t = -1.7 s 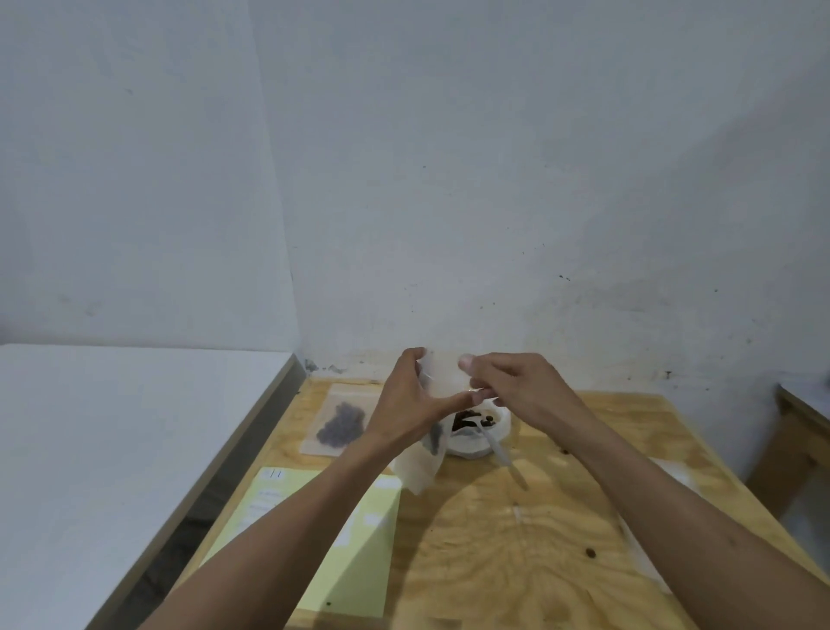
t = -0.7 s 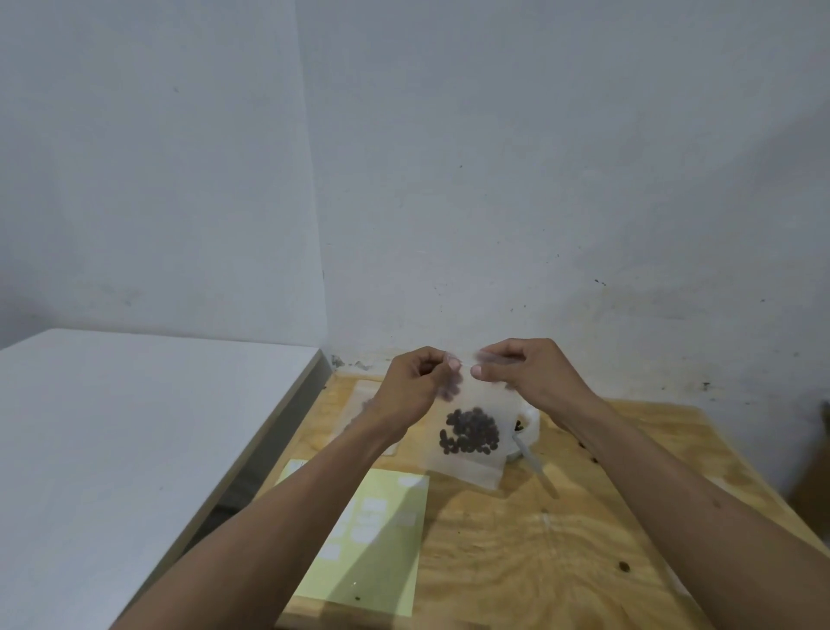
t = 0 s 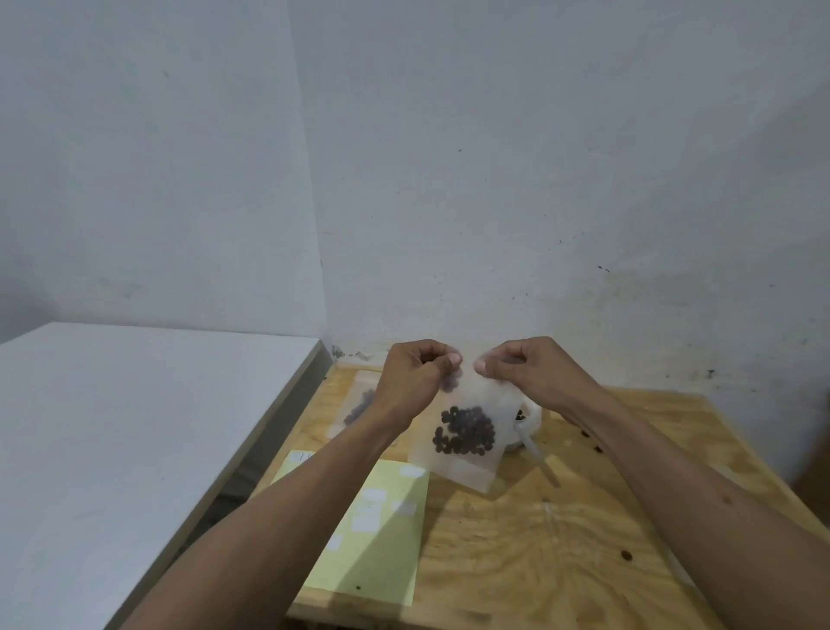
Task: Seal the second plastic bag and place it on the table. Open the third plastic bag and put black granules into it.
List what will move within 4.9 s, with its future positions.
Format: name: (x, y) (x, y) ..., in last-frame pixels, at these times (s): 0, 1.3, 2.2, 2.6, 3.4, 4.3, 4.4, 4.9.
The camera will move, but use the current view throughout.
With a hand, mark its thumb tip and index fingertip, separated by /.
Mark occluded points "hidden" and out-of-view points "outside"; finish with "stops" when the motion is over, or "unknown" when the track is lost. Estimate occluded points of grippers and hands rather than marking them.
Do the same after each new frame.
translucent zip bag with black granules: (464, 425) (384, 387) (368, 408) (355, 404) stops
translucent zip bag: (695, 497) (695, 497) (695, 497) (693, 504) (689, 518) (590, 422) (564, 409) (492, 417)
left hand: (451, 357)/(455, 365) (341, 380)/(345, 373) (331, 393)/(327, 384) (413, 345)/(414, 337) (661, 501)/(656, 488) (597, 357)/(601, 369) (569, 346)/(571, 357) (479, 349)/(485, 361)
right hand: (476, 363)/(478, 367) (413, 383)/(410, 392) (383, 398)/(393, 401) (487, 361)/(500, 369) (735, 520)/(784, 542) (651, 372)/(658, 329) (609, 360)/(603, 324) (512, 354)/(515, 356)

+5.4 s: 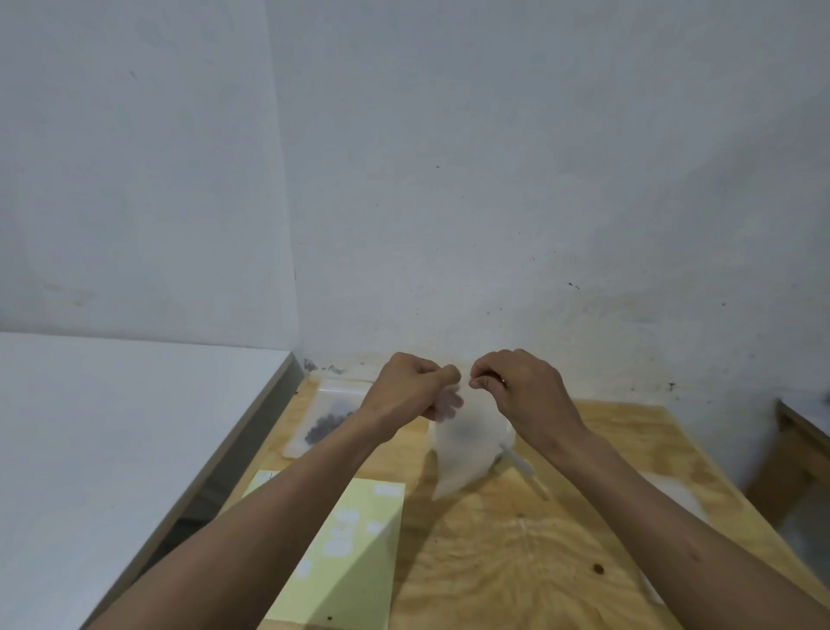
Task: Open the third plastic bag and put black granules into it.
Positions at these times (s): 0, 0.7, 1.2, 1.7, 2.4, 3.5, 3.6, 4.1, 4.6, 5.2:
translucent zip bag: (467, 434) (428, 435) (430, 429) (435, 428) (392, 457) (418, 454) (421, 450) (434, 441) (422, 442) (414, 448)
metal spoon: (515, 459) (515, 459) (515, 459) (515, 459) (499, 450) (519, 409) (525, 401) (526, 365) (539, 388) (506, 415)
left hand: (452, 371)/(449, 396) (417, 362)/(405, 387) (465, 464)/(432, 370) (473, 452)/(446, 381) (446, 420)/(410, 395) (465, 427)/(436, 395) (469, 422)/(437, 387) (483, 404)/(451, 383) (468, 403)/(438, 381) (465, 416)/(434, 398)
right hand: (480, 381)/(477, 384) (445, 377)/(442, 381) (446, 380)/(453, 399) (447, 412)/(449, 415) (510, 464)/(485, 446) (541, 405)/(536, 412) (546, 397)/(541, 406) (557, 356)/(545, 359) (571, 371)/(556, 377) (521, 406)/(510, 417)

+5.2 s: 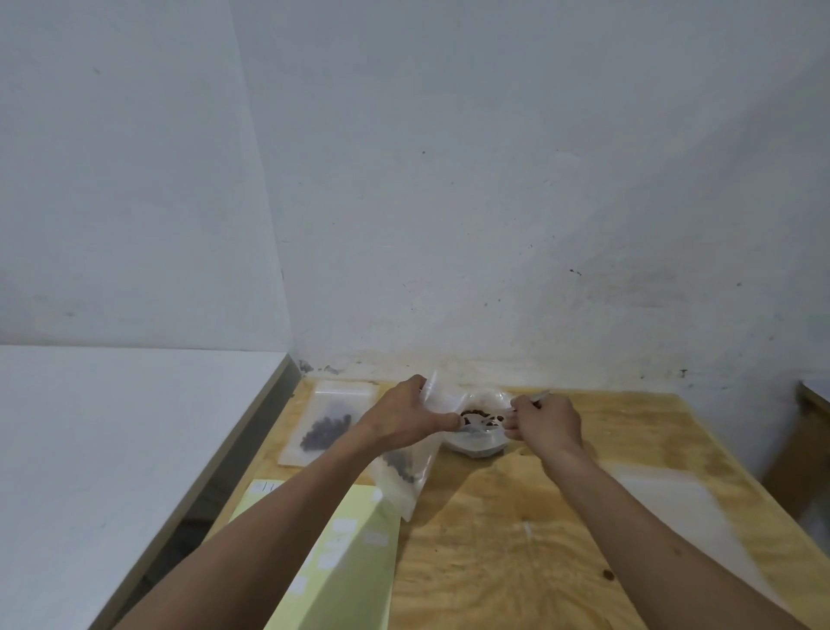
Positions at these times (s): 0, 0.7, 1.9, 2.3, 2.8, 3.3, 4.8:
translucent zip bag: (411, 452) (438, 440) (417, 447) (409, 442) (444, 437) (441, 440) (449, 425)
metal spoon: (508, 412) (537, 353) (506, 405) (510, 400) (545, 350) (552, 362) (506, 447)
left hand: (463, 417)/(431, 398) (487, 406)/(456, 386) (466, 412)/(437, 389) (456, 403)/(425, 383) (501, 402)/(467, 378) (493, 396)/(463, 374) (502, 411)/(449, 349)
right hand: (523, 402)/(512, 414) (569, 347)/(561, 353) (522, 393)/(511, 414) (539, 397)/(531, 402) (584, 336)/(571, 341) (588, 352)/(573, 353) (500, 366)/(493, 359)

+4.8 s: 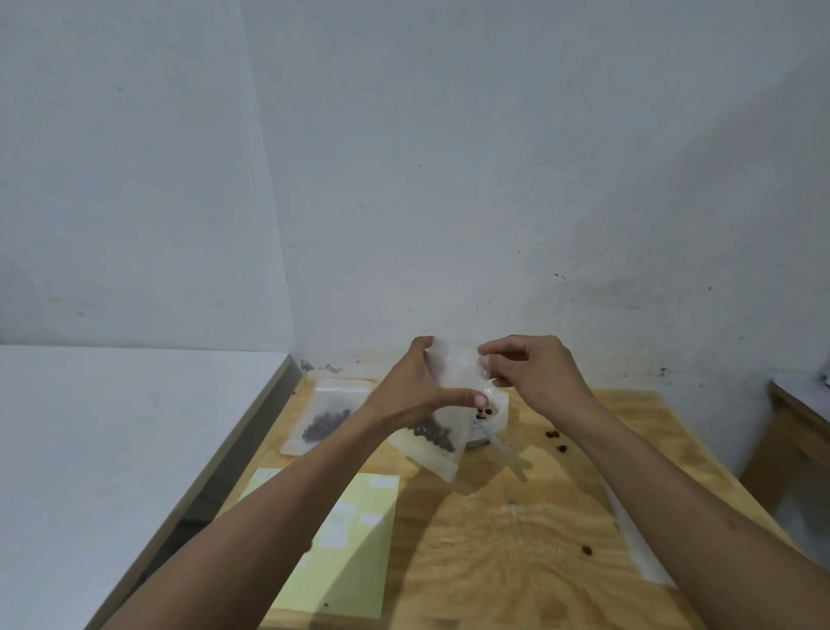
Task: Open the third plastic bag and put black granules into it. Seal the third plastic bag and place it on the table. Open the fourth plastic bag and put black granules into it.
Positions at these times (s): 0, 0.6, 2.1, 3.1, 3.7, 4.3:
translucent zip bag: (441, 413) (454, 408) (437, 409) (339, 399) (332, 419) (333, 414)
left hand: (489, 398)/(441, 345) (438, 343)/(441, 355) (418, 342)/(424, 349) (308, 398)/(304, 381) (296, 422)/(283, 420) (298, 394)/(290, 389)
right hand: (487, 359)/(481, 352) (463, 352)/(469, 347) (464, 354)/(469, 362) (366, 405)/(369, 402) (357, 416)/(365, 419) (360, 397)/(376, 400)

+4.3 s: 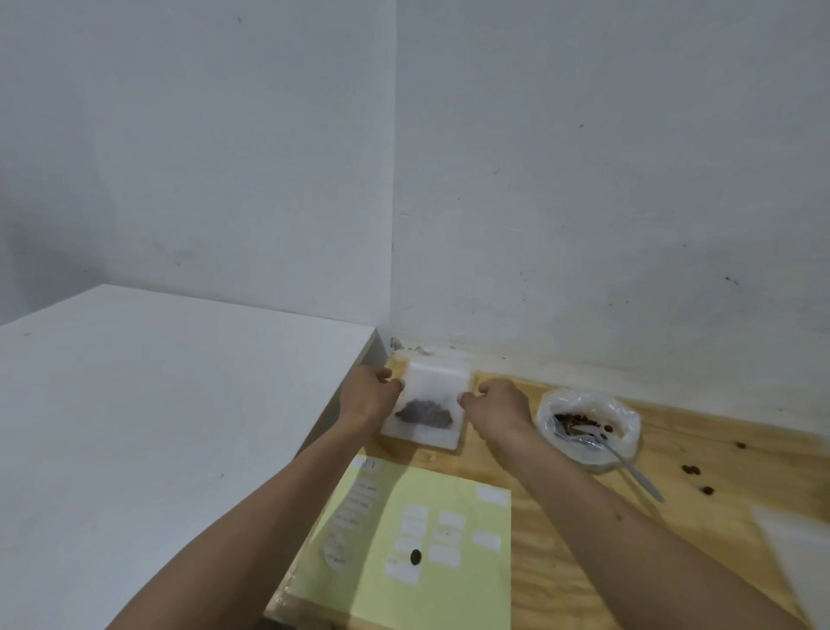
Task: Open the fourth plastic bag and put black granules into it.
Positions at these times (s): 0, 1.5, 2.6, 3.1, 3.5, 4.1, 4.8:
translucent zip bag: (796, 561) outside (617, 435) (614, 452) (615, 449) (573, 429) (547, 427)
left hand: (399, 379)/(387, 371) (819, 495)/(802, 503) (617, 375)/(618, 381) (612, 343)/(606, 387) (590, 365)/(593, 395) (573, 357)/(562, 380) (548, 388)/(569, 356)
right hand: (467, 393)/(480, 396) outside (665, 375)/(670, 379) (665, 367)/(649, 376) (655, 364)/(634, 374) (622, 380)/(618, 385) (601, 391)/(602, 406)

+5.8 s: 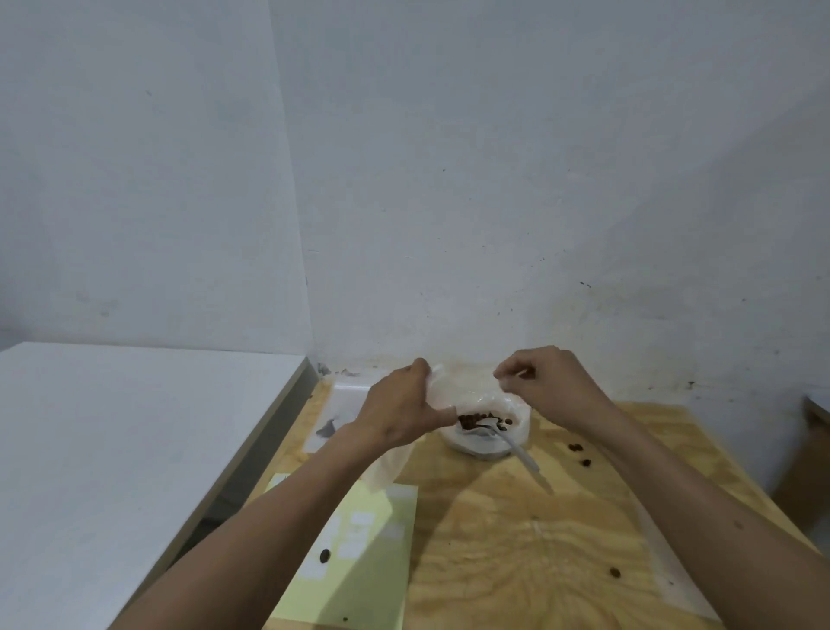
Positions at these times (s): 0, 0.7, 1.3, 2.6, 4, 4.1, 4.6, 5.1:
translucent zip bag: (393, 448) (425, 457) (428, 447) (422, 445) (445, 435) (442, 435) (451, 432) (432, 443)
metal spoon: (511, 444) (533, 402) (536, 413) (552, 379) (565, 349) (564, 355) (541, 405) (541, 398)
left hand: (460, 407)/(429, 377) (490, 423)/(473, 420) (488, 408)/(461, 403) (483, 402)/(449, 391) (501, 388)/(472, 375) (497, 387)/(468, 373) (501, 383)/(479, 387) (485, 399)/(457, 381)
right hand: (509, 379)/(494, 377) (548, 390)/(542, 397) (564, 408)/(551, 421) (577, 362)/(565, 369) (607, 343)/(589, 347) (604, 348)/(587, 355) (562, 398)/(549, 411) (581, 396)/(562, 406)

